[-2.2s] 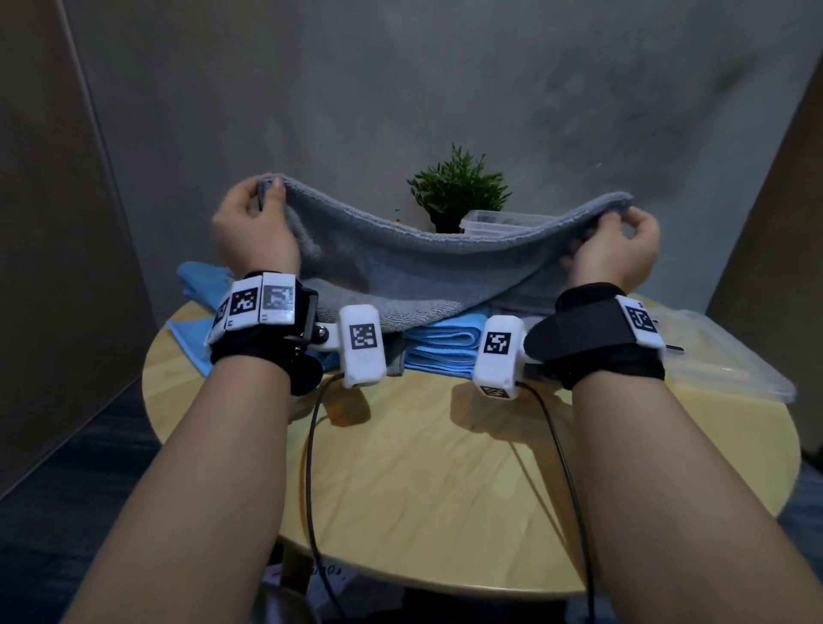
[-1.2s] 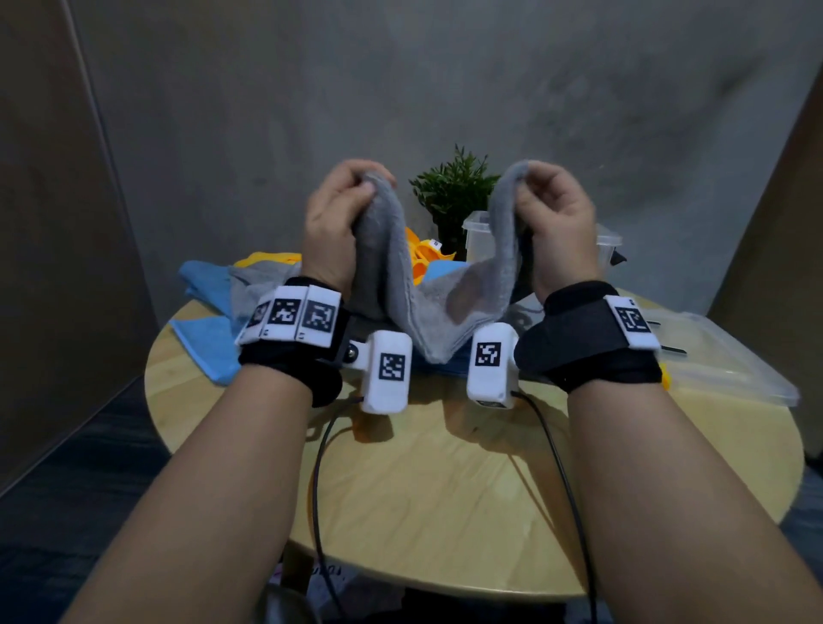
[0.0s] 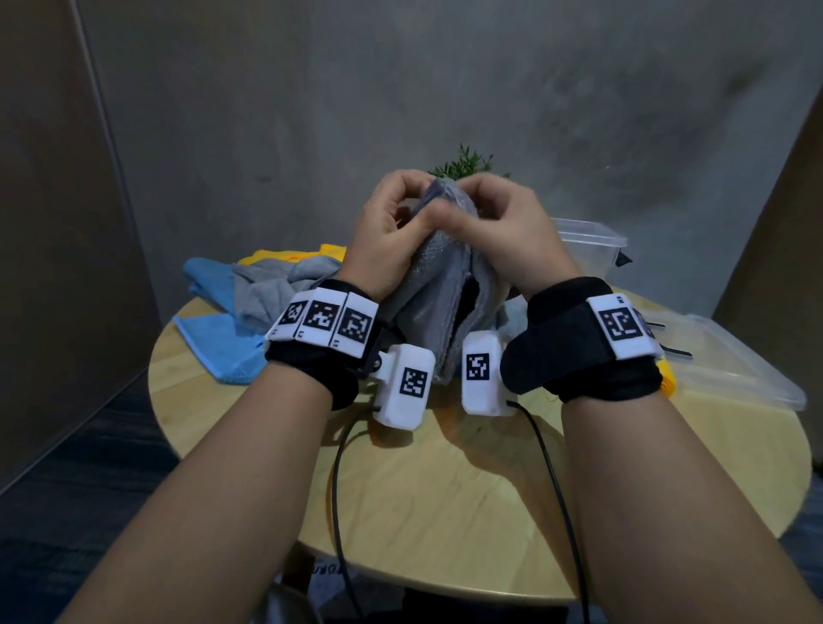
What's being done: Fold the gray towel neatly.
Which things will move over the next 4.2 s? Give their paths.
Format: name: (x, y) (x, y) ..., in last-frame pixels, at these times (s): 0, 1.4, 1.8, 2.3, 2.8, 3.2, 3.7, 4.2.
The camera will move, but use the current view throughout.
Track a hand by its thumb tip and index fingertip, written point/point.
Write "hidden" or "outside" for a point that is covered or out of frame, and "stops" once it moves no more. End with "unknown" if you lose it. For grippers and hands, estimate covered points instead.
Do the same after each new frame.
gray towel: (440, 280) (468, 245) (457, 244) (477, 241) (500, 241) (479, 237) (464, 233) (449, 246)
left hand: (453, 198)/(438, 204) (412, 200)/(403, 162) (357, 187)/(369, 184) (404, 235)/(367, 197) (474, 272)/(429, 308) (453, 299)/(435, 301) (406, 224)/(384, 208) (384, 208)/(362, 172)
right hand: (430, 203)/(439, 205) (563, 188)/(564, 169) (532, 203)/(516, 172) (506, 215)/(557, 173) (545, 197)/(569, 194) (519, 196)/(541, 169) (538, 232)/(545, 201) (514, 218)/(554, 204)

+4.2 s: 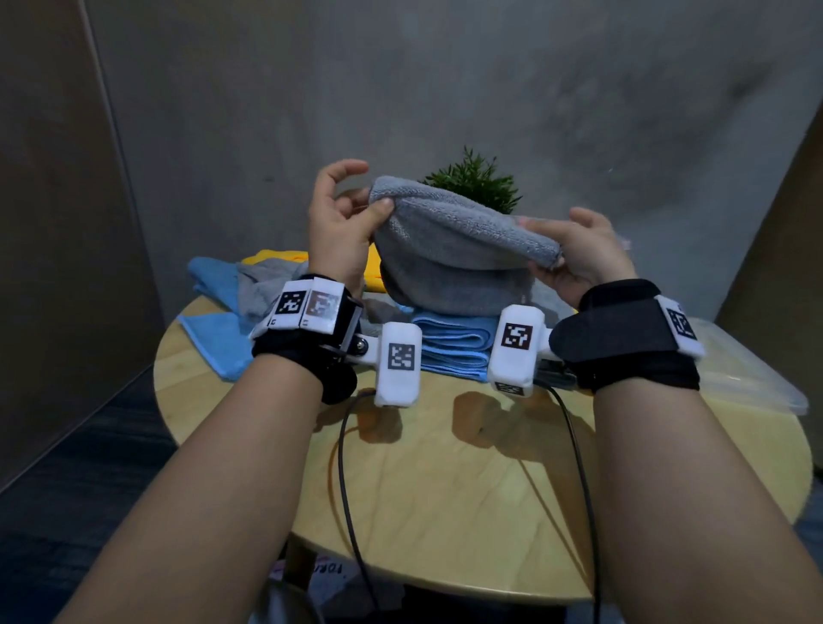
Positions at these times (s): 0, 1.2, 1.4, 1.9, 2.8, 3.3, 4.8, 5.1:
gray towel: (453, 247) (473, 261) (467, 254) (463, 266) (479, 277) (474, 283) (470, 252) (451, 288)
left hand: (389, 209)/(367, 173) (396, 195)/(413, 167) (388, 187)/(398, 149) (399, 190)/(399, 179) (425, 188)/(433, 162) (394, 211)/(424, 205) (374, 166)/(378, 156) (434, 198)/(420, 172)
right hand: (518, 220)/(558, 207) (541, 190)/(550, 201) (545, 179)/(574, 197) (534, 210)/(545, 222) (547, 216)/(569, 243) (543, 217)/(553, 240) (568, 153)/(561, 188) (506, 199)/(543, 135)

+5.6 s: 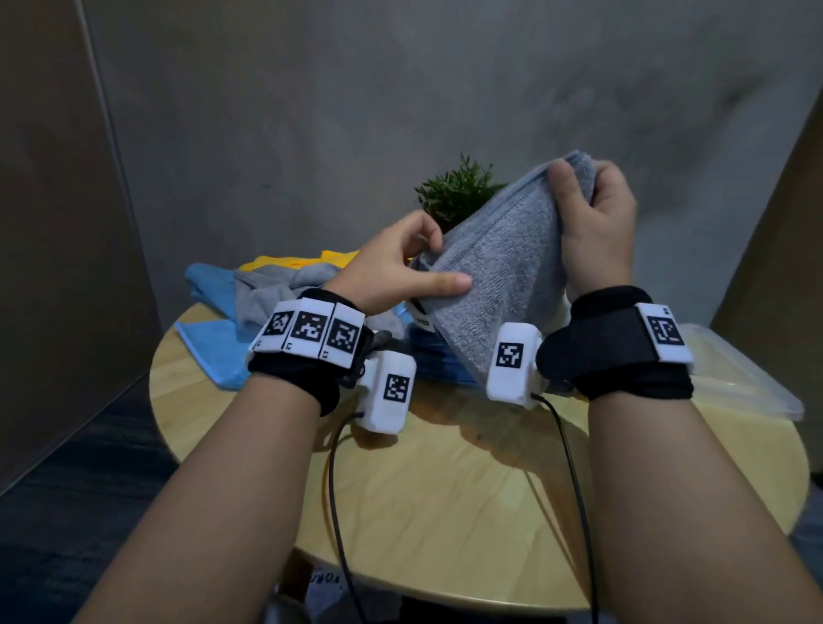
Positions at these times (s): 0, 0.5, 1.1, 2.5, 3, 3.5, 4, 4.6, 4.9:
gray towel: (502, 264) (505, 269) (485, 265) (470, 300) (478, 304) (477, 305) (472, 307) (461, 294) (472, 278)
left hand: (473, 277)/(439, 251) (462, 269)/(439, 274) (410, 231)/(396, 233) (422, 242)/(419, 200) (435, 255)/(425, 258) (440, 259)/(417, 276) (418, 254)/(402, 282) (382, 194)/(384, 207) (387, 184)/(376, 150)
right hand: (552, 160)/(560, 177) (576, 172)/(577, 190) (538, 175)/(566, 145) (528, 191)/(544, 200) (529, 192)/(552, 202) (532, 190)/(546, 202) (516, 196)/(539, 206) (522, 212)/(543, 212) (549, 176)/(572, 153)

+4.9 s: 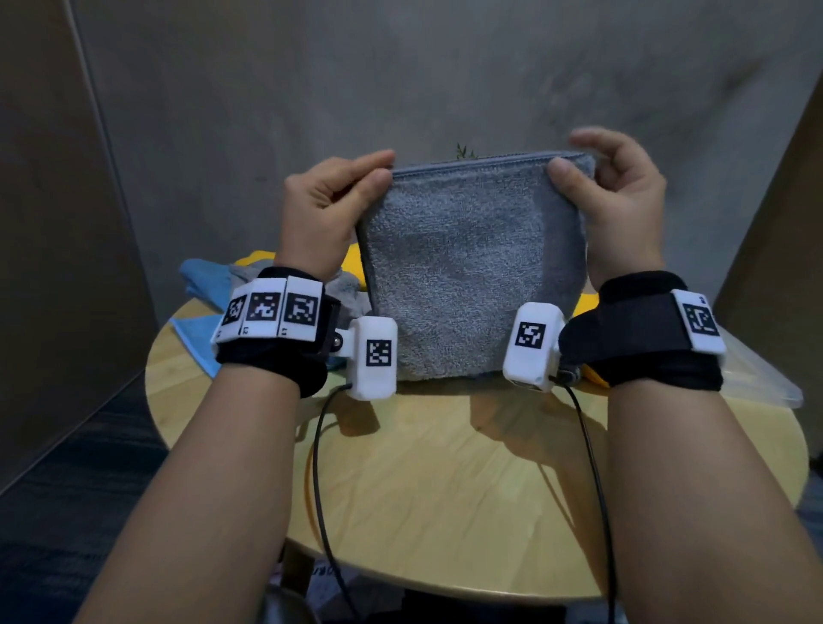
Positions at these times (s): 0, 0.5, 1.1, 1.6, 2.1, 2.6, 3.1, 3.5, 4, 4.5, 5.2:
gray towel: (469, 268) (456, 283) (445, 284) (446, 279) (437, 313) (438, 292) (411, 261) (397, 249) (397, 201) (461, 222) (559, 205)
left hand: (382, 173)/(370, 138) (383, 191)/(374, 206) (351, 191)/(363, 187) (374, 226)/(367, 184) (365, 242)/(387, 195) (378, 237)/(400, 186) (380, 203)/(384, 226) (363, 188)/(361, 169) (315, 187)/(282, 155) (437, 254)/(404, 165) (537, 233)/(530, 223)
right hand: (546, 162)/(570, 138) (530, 201)/(536, 188) (509, 233)/(525, 220) (506, 252)/(515, 202) (495, 279)/(496, 249) (492, 235)/(473, 204) (382, 284)/(371, 173) (433, 215)/(472, 145) (453, 250)/(472, 200) (501, 202)/(512, 132) (577, 190)/(585, 177)

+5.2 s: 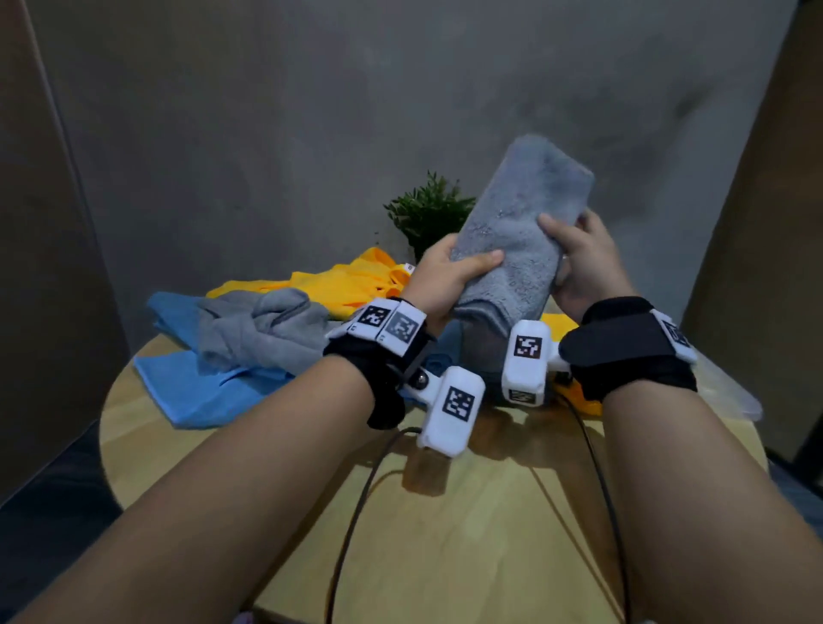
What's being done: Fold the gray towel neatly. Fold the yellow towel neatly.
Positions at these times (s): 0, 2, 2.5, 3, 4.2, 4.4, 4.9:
gray towel: (521, 232) (470, 352) stops
yellow towel: (215, 305) (215, 305) (215, 305) (330, 252) (392, 298) (382, 301) (443, 272)
left hand: (498, 262)/(492, 251) (327, 337)/(330, 322) (323, 339)/(330, 342) (353, 306)/(269, 261) (288, 210)/(279, 213) (330, 198)/(283, 199) (327, 284)/(308, 212)
right hand: (535, 219)/(543, 205) (364, 312)/(358, 309) (354, 326)/(354, 316) (433, 205)/(422, 178) (508, 255)/(505, 276) (470, 245)/(478, 294) (557, 225)/(505, 231)

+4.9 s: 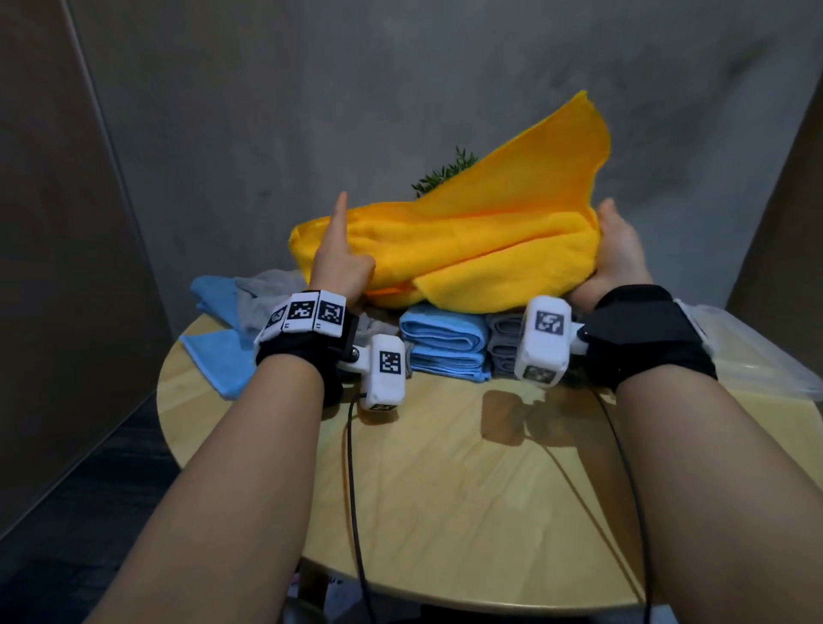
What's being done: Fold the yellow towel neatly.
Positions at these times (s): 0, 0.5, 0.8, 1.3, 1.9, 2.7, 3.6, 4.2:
yellow towel: (489, 238) (487, 249) (476, 256) (424, 213) (449, 255) (502, 264) (468, 242) (484, 283)
left hand: (360, 263)/(341, 191) (353, 268)/(355, 265) (346, 237)/(320, 157) (351, 177)/(368, 188) (411, 219)/(352, 168) (400, 233)/(388, 288) (308, 188)/(365, 195) (381, 191)/(388, 261)
right hand: (599, 194)/(542, 204) (557, 209)/(559, 221) (549, 187)/(541, 190) (566, 170)/(459, 199) (508, 188)/(488, 178) (603, 187)/(623, 176) (608, 202)/(625, 190) (587, 195)/(598, 195)

